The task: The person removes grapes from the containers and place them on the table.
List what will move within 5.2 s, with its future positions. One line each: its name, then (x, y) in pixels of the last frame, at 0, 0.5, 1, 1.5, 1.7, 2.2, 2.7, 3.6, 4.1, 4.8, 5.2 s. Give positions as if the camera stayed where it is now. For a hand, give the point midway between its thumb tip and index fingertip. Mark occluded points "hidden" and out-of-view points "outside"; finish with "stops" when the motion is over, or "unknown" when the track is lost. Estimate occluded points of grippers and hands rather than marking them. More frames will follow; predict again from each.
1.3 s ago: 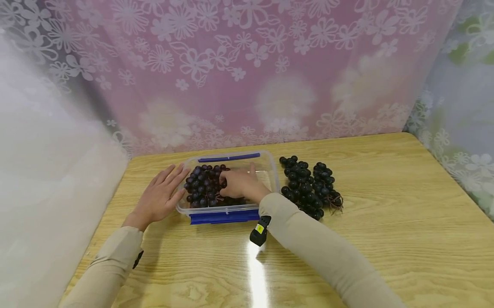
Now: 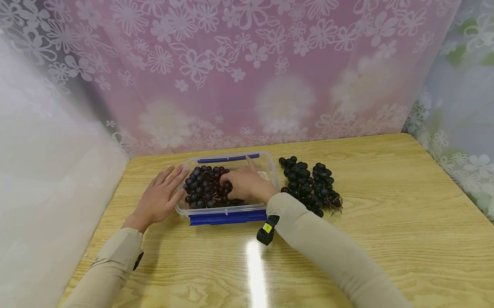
dark red grape bunch: (225, 186) (226, 187) (231, 183) (233, 176) (235, 174) (247, 164) (278, 148) (345, 144) (355, 165) (351, 183) (348, 187)
right hand: (229, 191) (231, 188) (233, 176) (235, 167) (237, 165) (250, 152) (283, 136) (352, 134) (361, 156) (358, 178) (358, 185)

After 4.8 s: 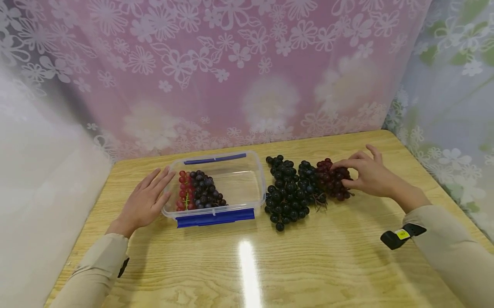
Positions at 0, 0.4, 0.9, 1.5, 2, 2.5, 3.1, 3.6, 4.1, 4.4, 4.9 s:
right hand: (341, 174) (341, 181) (342, 182) (346, 176) (335, 163) (315, 157) (276, 162) (248, 169) (220, 179) (207, 184) (199, 188)

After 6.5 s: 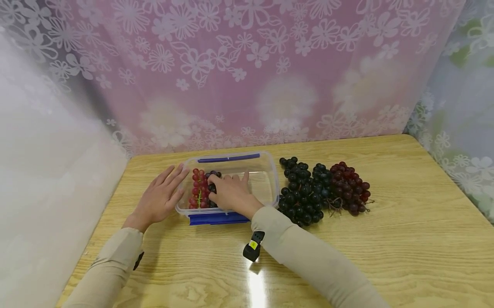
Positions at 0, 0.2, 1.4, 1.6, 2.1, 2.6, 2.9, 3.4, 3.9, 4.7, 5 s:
dark purple grape bunch: (214, 188) (214, 188) (223, 184) (225, 179) (244, 163) (295, 145) (334, 137) (376, 139) (385, 160) (376, 186) (376, 188)
right hand: (214, 187) (214, 185) (223, 168) (225, 163) (245, 145) (298, 123) (340, 117) (384, 117) (389, 140) (378, 169) (378, 169)

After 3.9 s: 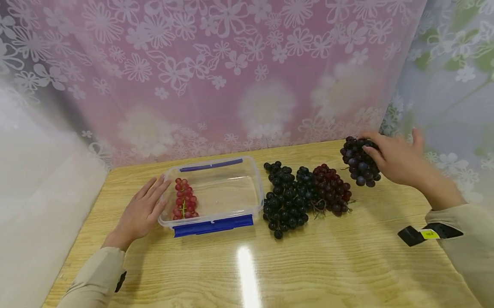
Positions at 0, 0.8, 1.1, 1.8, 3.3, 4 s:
dark purple grape bunch: (361, 160) (356, 185) (356, 187) (354, 187) (366, 186) (366, 186)
right hand: (364, 141) (356, 168) (356, 169) (356, 167) (353, 162) (339, 155)

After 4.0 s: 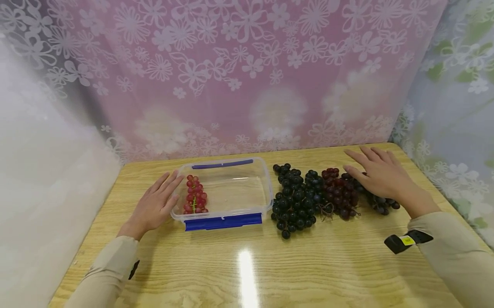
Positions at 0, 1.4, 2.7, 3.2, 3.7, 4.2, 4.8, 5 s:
right hand: (349, 159) (276, 164) (205, 177) (199, 193) (195, 201) (200, 203) (201, 204) (197, 202)

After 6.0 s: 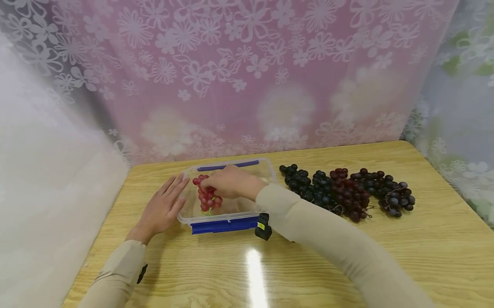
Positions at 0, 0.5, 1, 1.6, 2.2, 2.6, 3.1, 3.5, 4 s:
light red grape bunch: (208, 192) (217, 182) (232, 169) (281, 152) (350, 151) (390, 162) (415, 177) (406, 187) (404, 186)
right hand: (217, 195) (226, 184) (241, 172) (292, 157) (362, 158) (401, 168) (427, 182) (418, 189) (416, 190)

